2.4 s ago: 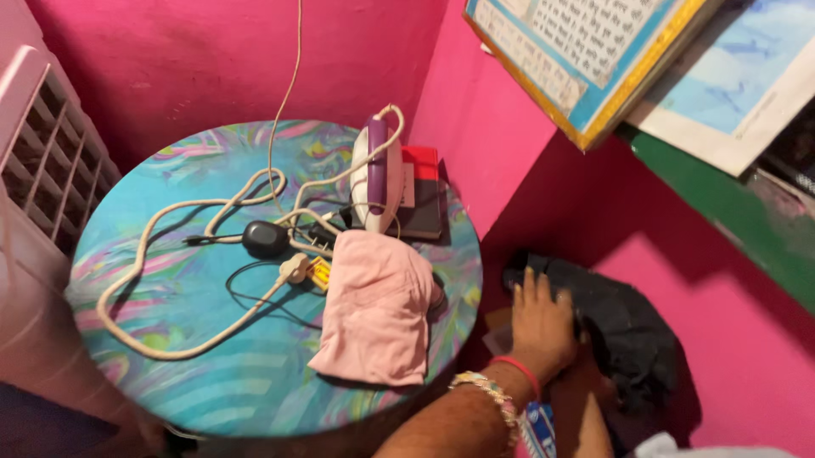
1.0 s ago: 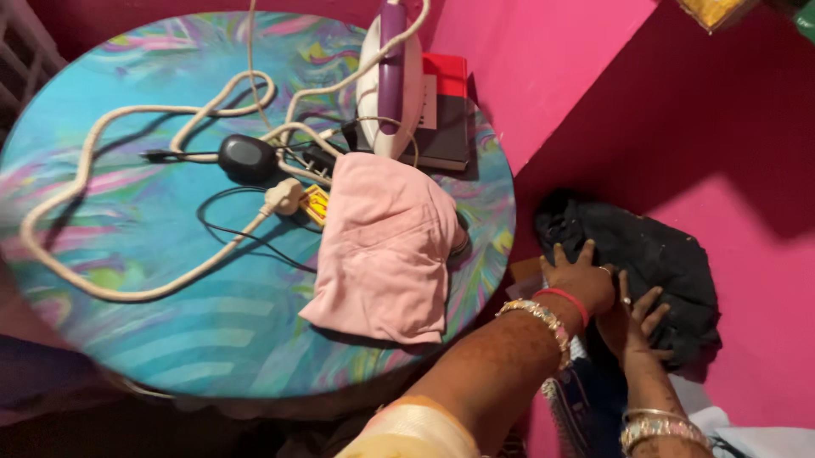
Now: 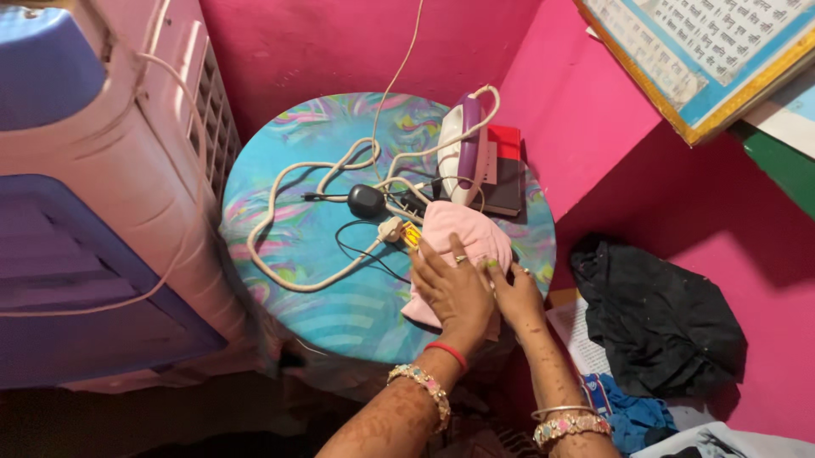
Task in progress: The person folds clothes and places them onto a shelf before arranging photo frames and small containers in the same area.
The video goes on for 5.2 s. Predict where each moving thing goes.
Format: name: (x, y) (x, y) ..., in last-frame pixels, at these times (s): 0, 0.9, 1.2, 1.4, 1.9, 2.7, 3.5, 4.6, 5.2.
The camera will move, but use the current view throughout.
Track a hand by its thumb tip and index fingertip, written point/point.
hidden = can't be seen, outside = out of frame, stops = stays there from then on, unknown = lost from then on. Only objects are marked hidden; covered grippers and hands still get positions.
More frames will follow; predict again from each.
folded pink cloth: (461, 261) (559, 273) (591, 242) (612, 247) (668, 297) (683, 303) stops
left hand: (483, 259)/(450, 230) (575, 240)/(555, 239) (592, 212)/(565, 207) (603, 220)/(562, 225) (648, 281)/(628, 295) (657, 312)/(624, 287) (638, 344)/(626, 312) (654, 390)/(660, 372) outside/(669, 446)
right hand: (491, 264)/(507, 264) (599, 257)/(572, 250) (679, 309)/(620, 268) (678, 290)/(606, 261) (698, 327)/(642, 301) (689, 319)/(652, 316) (646, 297)/(668, 267) (650, 342)/(650, 326) outside

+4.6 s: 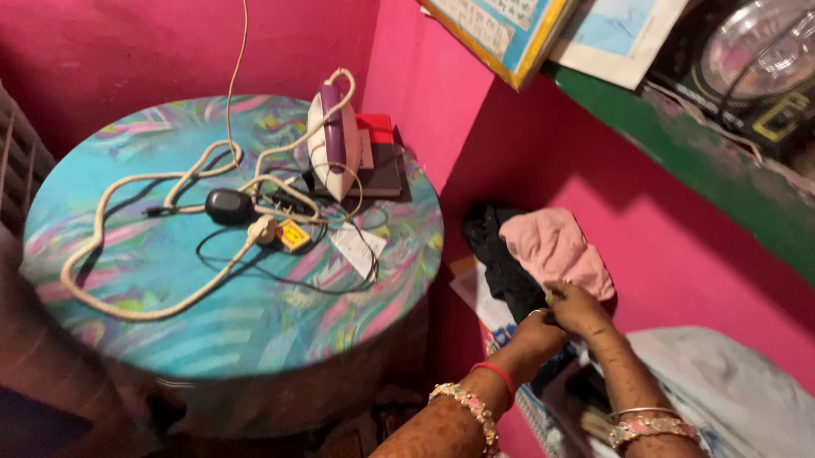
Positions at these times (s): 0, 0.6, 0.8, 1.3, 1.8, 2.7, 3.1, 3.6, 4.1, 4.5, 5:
folded light blue jeans: (719, 388) (754, 451) (769, 452) outside (813, 441) (766, 413) (763, 406) (763, 406) (763, 406) (763, 406) (727, 401)
left hand: (561, 337)/(563, 320) (588, 419)/(583, 385) outside/(586, 423) outside/(620, 407) (753, 449)/(662, 362) outside/(605, 385) outside/(630, 455) outside outside outside/(605, 422) outside/(706, 405)
right hand: (550, 297)/(547, 283) (648, 410)/(688, 366) (667, 435)/(720, 378) outside/(768, 425) outside outside/(757, 439) outside outside outside outside outside/(716, 434)

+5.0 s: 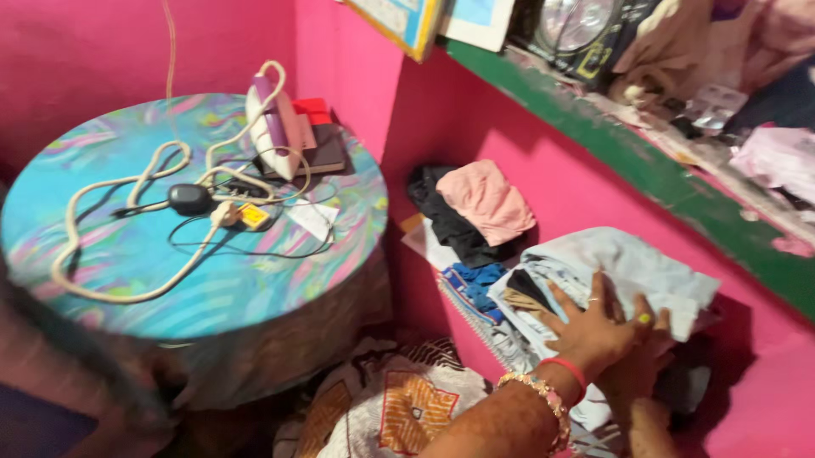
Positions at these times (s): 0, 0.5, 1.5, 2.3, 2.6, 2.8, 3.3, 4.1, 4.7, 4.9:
folded light blue jeans: (618, 276) (636, 289) (643, 291) (644, 293) (668, 305) (698, 338) stops
left hand: (645, 314)/(594, 275) (676, 331)/(609, 294) (650, 335)/(593, 290) (640, 327)/(582, 284) (649, 316)/(604, 282) (740, 271)/(674, 239) outside outside outside outside
right hand: (576, 340)/(609, 299) (607, 347)/(617, 300) (606, 323)/(608, 297) (588, 307)/(583, 286) (590, 312)/(586, 289) (659, 310)/(653, 288) outside outside outside outside

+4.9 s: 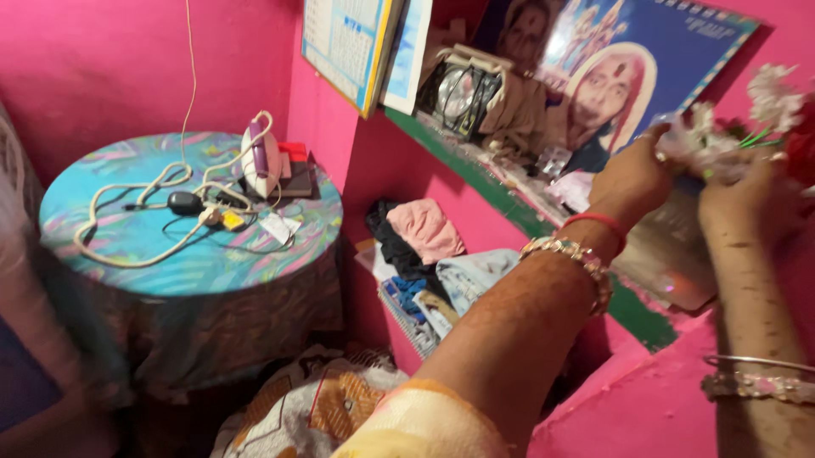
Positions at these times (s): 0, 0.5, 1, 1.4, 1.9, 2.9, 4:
clear plastic bag with brown contents: (707, 153) (705, 153) (669, 146) (611, 165) (598, 211) (612, 214) (608, 213)
left hand: (683, 163)/(663, 127) (682, 157)/(652, 127) (643, 123)/(638, 131) (585, 155)/(592, 153) (588, 201)/(575, 212) (564, 188)/(582, 210) (532, 182)/(559, 195)
right hand: (720, 178)/(731, 167) (719, 174)/(729, 173) (705, 169)/(717, 153) (654, 162)/(679, 166) (615, 229)/(634, 209) (648, 225)/(634, 215) (655, 222)/(634, 215)

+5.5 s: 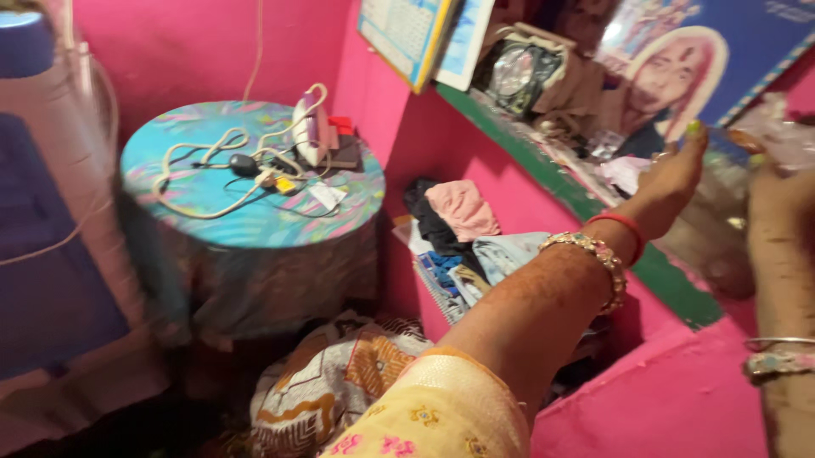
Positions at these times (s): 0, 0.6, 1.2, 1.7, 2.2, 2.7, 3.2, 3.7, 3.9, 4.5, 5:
clear plastic bag with brown contents: (777, 136) (749, 145) (763, 158) stops
crumpled pale pink packet: (624, 174) (624, 174) (624, 174) (624, 174) (624, 174) (624, 174) (624, 174) (624, 174) (644, 170) (623, 156) (630, 171)
left hand: (701, 124)/(681, 141) (725, 140)/(666, 148) (767, 218)/(665, 146) (754, 217)/(667, 147) (695, 140)/(678, 156) (680, 129)/(666, 161) (658, 134)/(655, 182) (626, 191)/(605, 169) (632, 185)/(616, 175) (587, 155)/(585, 133) (588, 165)/(577, 147)
right hand: (754, 162)/(785, 141) (760, 175)/(770, 161) (704, 193)/(769, 154) (698, 189)/(763, 155) (651, 229)/(686, 191) (617, 256)/(614, 242) (594, 246)/(595, 232) (594, 240)/(597, 223) (589, 234)/(595, 215) (628, 162)/(642, 164) (617, 172)/(627, 175)

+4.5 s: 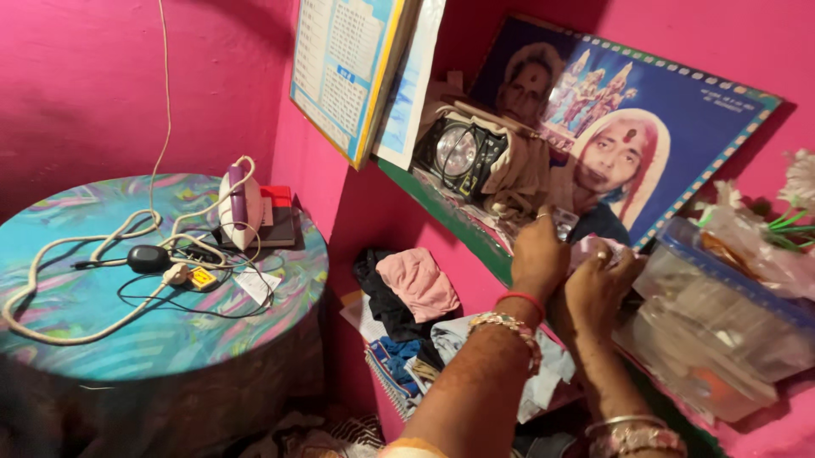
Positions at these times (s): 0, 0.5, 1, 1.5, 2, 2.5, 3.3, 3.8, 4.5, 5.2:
crumpled pale pink packet: (599, 257) (605, 259) (610, 246) (616, 260) (619, 258) (622, 268) (620, 279) (614, 275) stops
left hand: (553, 233)/(548, 207) (555, 241)/(540, 219) (574, 253)/(577, 248) (556, 232)/(543, 201) (568, 231)/(564, 218) (570, 228)/(569, 228) (566, 211)/(562, 206) (529, 224)/(518, 214) (528, 247)/(527, 242) (525, 244)/(522, 234)
right hand: (599, 241)/(613, 239) (586, 243)/(596, 244) (603, 241)/(621, 235) (578, 240)/(589, 236) (576, 243)/(581, 239) (578, 242)/(580, 242) (584, 242)/(585, 245) (564, 233)/(560, 243) (553, 224)/(564, 240) (541, 258)/(551, 266)

